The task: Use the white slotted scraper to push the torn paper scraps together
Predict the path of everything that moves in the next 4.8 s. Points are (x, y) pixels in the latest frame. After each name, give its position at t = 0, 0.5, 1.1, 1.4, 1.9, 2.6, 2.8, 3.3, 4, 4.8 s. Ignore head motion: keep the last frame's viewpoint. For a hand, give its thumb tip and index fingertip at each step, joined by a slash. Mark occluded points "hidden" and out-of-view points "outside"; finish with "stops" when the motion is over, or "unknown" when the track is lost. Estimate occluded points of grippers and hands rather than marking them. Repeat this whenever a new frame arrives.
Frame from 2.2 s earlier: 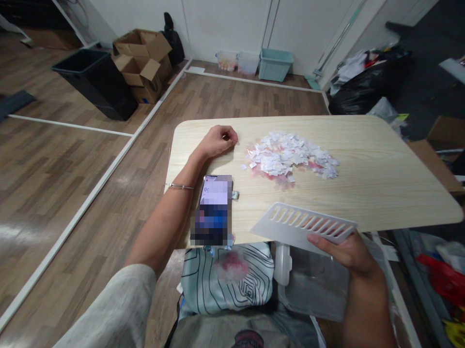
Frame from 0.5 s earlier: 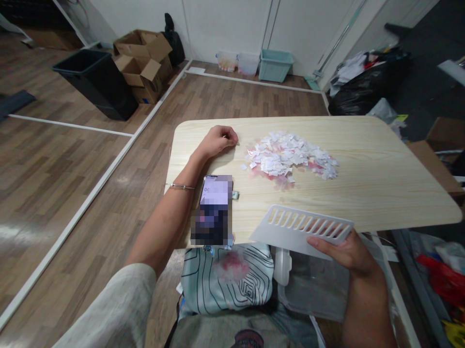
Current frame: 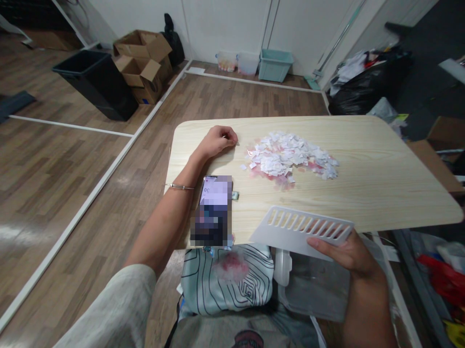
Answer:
white slotted scraper: (303, 229) (303, 230) (303, 229) (302, 233) (344, 200) (349, 209) (347, 210) (319, 221) (314, 225) (320, 222)
right hand: (305, 237)/(301, 232) (303, 238)/(300, 232) (304, 238)/(301, 235) (305, 239)/(301, 234) (341, 210)/(337, 194) (341, 214)/(342, 213) (343, 216)/(343, 215) (319, 226)/(319, 224) (311, 230)/(310, 226) (321, 225)/(317, 221)

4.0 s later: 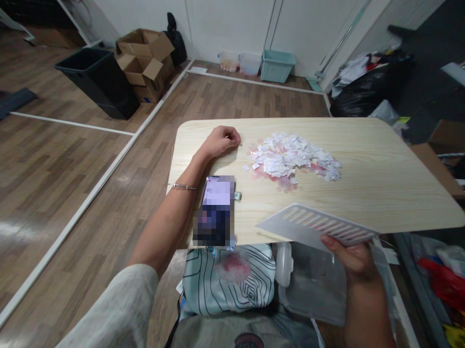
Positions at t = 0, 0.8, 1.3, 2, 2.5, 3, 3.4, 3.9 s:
right hand: (313, 232)/(312, 227) (323, 227)/(319, 223) (315, 236)/(316, 233) (325, 230)/(320, 221) (323, 227)/(323, 221) unknown

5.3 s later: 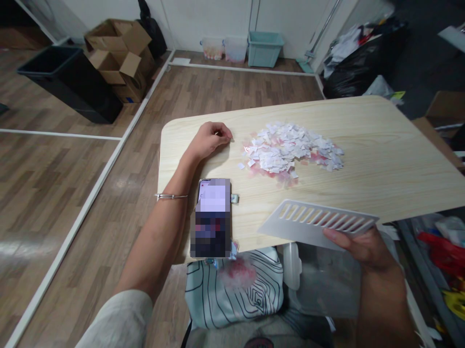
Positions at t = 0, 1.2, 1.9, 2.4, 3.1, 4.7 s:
white slotted scraper: (318, 223) (322, 224) (323, 224) (320, 219) (317, 235) (331, 210)
left hand: (228, 142)/(229, 138) (228, 142)/(229, 139) (228, 142)/(229, 138) (229, 142)/(230, 139) (228, 142)/(229, 139) (207, 186)/(210, 179)
right hand: (318, 223)/(312, 225) (323, 225)/(315, 221) (324, 224)/(317, 218) (321, 223)/(318, 213) (316, 237)/(319, 234) (335, 215)/(336, 206)

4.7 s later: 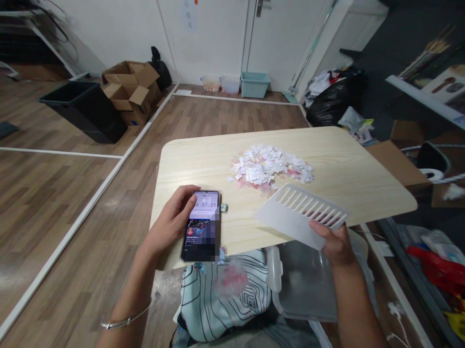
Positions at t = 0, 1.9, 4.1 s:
white slotted scraper: (302, 215) (319, 196) (323, 203)
smartphone with lit screen: (201, 225) hidden (194, 216)
right hand: (305, 218)/(307, 212) (324, 205)/(324, 201) (326, 208)/(325, 210)

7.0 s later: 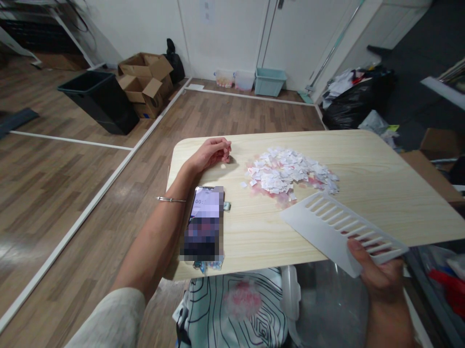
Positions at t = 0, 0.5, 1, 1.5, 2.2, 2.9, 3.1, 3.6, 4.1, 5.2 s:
white slotted scraper: (340, 231) (332, 230) (325, 236) (317, 242) (307, 253) (306, 273) (316, 247) (297, 266) (301, 287) (305, 306)
right hand: (341, 238)/(348, 238) (331, 237)/(333, 243) unknown

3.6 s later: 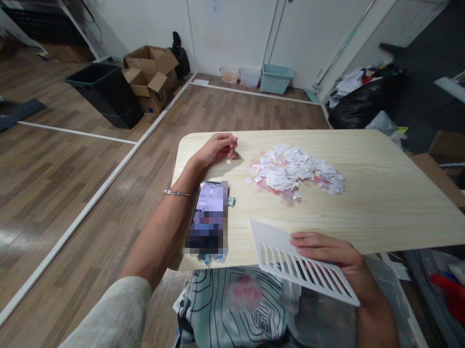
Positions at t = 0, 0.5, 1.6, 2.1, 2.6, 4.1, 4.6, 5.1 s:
white slotted scraper: (302, 262) (305, 282) (309, 300) (310, 304) (307, 311) hidden (347, 223) (359, 231)
right hand: (304, 263)/(297, 253) (312, 286)/(300, 271) (321, 297)/(304, 280) (327, 304)/(305, 286) (320, 304)/(302, 293) unknown

